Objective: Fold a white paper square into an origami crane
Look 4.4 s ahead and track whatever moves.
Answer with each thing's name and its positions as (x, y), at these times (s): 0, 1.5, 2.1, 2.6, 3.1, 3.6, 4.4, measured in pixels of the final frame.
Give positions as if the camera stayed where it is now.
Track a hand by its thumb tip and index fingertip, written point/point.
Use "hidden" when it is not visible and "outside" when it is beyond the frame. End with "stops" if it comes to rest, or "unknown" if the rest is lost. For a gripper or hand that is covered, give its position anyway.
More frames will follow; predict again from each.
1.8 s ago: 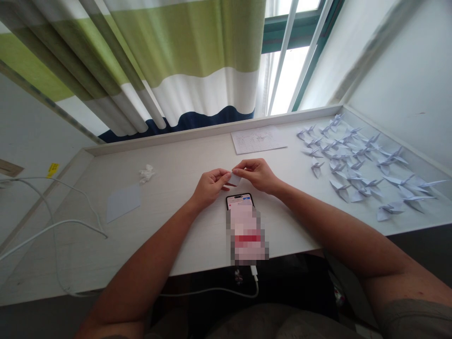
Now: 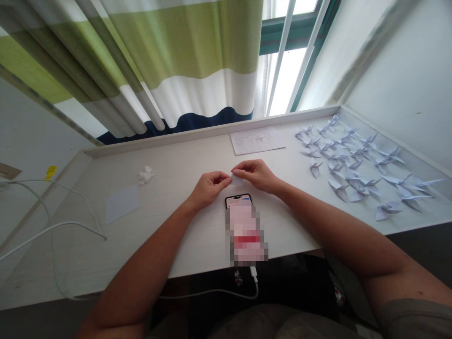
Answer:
small folded white paper: (234, 178) (230, 170) (228, 172) (234, 178) stops
left hand: (235, 180)/(232, 183) (230, 172)/(227, 169) (231, 170)/(227, 173) (235, 177)/(234, 174) (237, 179)/(235, 178) stops

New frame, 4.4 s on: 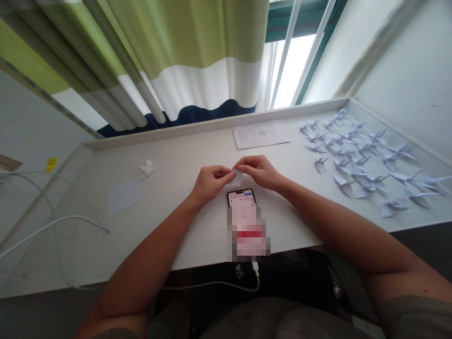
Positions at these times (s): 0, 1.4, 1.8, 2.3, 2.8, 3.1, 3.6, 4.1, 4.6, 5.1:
small folded white paper: (237, 176) (232, 165) (233, 165) (232, 161) stops
left hand: (240, 175)/(235, 175) (241, 168)/(238, 173) (242, 168)/(241, 174) (239, 165)/(238, 173) (238, 164)/(236, 171) (237, 164)/(235, 172) (236, 163)/(237, 171) (232, 159)/(236, 172) (238, 163)/(239, 174) (239, 162)/(239, 171)
right hand: (235, 168)/(233, 172) (234, 163)/(235, 164) (233, 162)/(236, 164) (234, 163)/(236, 156) (234, 163)/(236, 155) (236, 159)/(235, 157) (234, 161)/(232, 159) (232, 165)/(231, 164) (233, 163)/(235, 163) (233, 160)/(235, 162)

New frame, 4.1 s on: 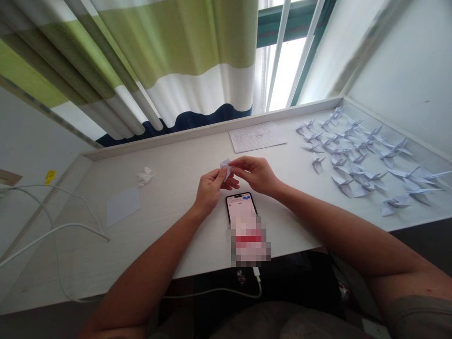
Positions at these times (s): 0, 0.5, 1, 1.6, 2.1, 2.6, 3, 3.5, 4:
left hand: (228, 164)/(233, 176) (234, 168)/(236, 178) (235, 167)/(237, 175) (229, 164)/(230, 178) (236, 170)/(233, 183) (234, 171)/(238, 180) (237, 174)/(239, 179) (231, 168)/(228, 174) (230, 169)/(228, 173)
right hand: (229, 170)/(228, 168) (229, 168)/(232, 168) (230, 165)/(232, 167) (226, 167)/(233, 160) (228, 166)/(229, 169) (231, 162)/(234, 167) (230, 164)/(233, 168) (230, 168)/(231, 161) (227, 171)/(230, 168)

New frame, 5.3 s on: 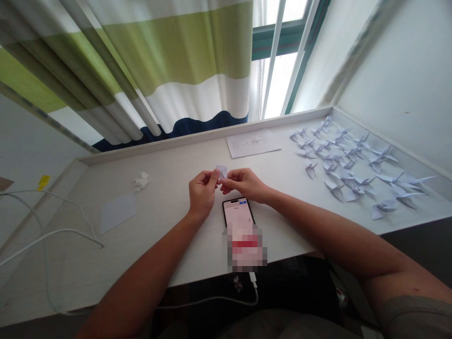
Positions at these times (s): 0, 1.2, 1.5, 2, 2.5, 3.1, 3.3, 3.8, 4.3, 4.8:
left hand: (221, 169)/(218, 179) (226, 173)/(221, 180) (229, 173)/(224, 179) (217, 167)/(221, 180) (220, 170)/(222, 179) (226, 173)/(225, 179) (225, 172)/(224, 180) (231, 179)/(223, 173) (229, 180)/(223, 171) (226, 175)/(221, 176)
right hand: (219, 182)/(221, 187) (222, 176)/(224, 183) (220, 181)/(224, 187) (220, 181)/(224, 187) (223, 178)/(226, 184) (223, 173)/(226, 180) (221, 177)/(228, 185) (223, 175)/(229, 176) (225, 174)/(227, 168) (225, 174)/(231, 177)

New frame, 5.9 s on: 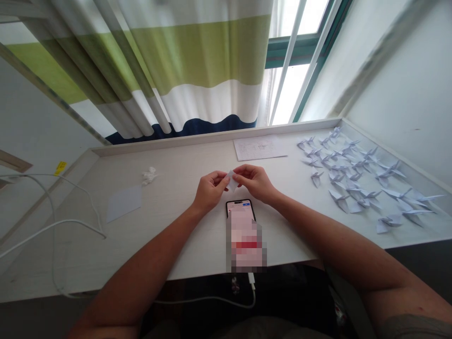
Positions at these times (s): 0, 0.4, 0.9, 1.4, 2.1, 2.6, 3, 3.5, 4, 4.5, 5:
left hand: (235, 177)/(232, 179) (232, 178)/(230, 177) (234, 176)/(230, 176) (233, 176)/(231, 176) (233, 176)/(231, 178) (234, 178)/(231, 177) (233, 176)/(230, 179) (236, 168)/(233, 173) (238, 170)/(234, 173) (234, 166)/(233, 172) (228, 160)/(234, 171)
right hand: (231, 176)/(232, 174) (233, 175)/(232, 178) (231, 178)/(232, 173) (232, 176)/(232, 174) (234, 175)/(234, 176) (234, 174)/(233, 176) (230, 177)/(232, 178) (236, 171)/(233, 168) (238, 169)/(238, 171) (239, 180)/(229, 182) (238, 182)/(229, 183)

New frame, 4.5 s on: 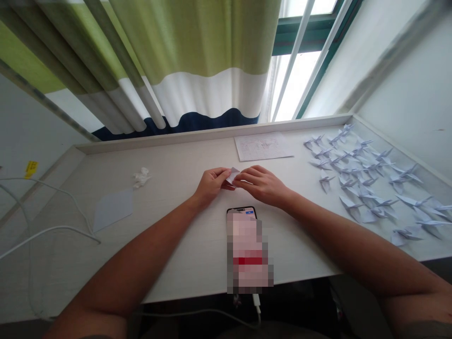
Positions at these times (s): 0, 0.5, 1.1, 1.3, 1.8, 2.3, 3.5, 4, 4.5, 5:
small folded white paper: (232, 176) (232, 176) (237, 179) (237, 179) (237, 183) (240, 185) (236, 178) (237, 177) (243, 178) (243, 179)
left hand: (236, 170)/(235, 175) (230, 163)/(236, 175) (239, 182)/(242, 173) (243, 186)/(243, 176) (241, 179)/(241, 182) (242, 182)/(240, 181) (238, 180)/(239, 177) (239, 175)/(234, 172) (236, 179)/(242, 182) (238, 185)/(241, 186)
right hand: (241, 185)/(230, 187) (241, 188)/(230, 189) (240, 183)/(242, 186) (241, 179)/(243, 182) (240, 182)/(243, 180) (241, 180)/(240, 180) (240, 179)/(243, 176) (242, 174)/(244, 175) (248, 174)/(249, 171) (249, 179)/(247, 176)

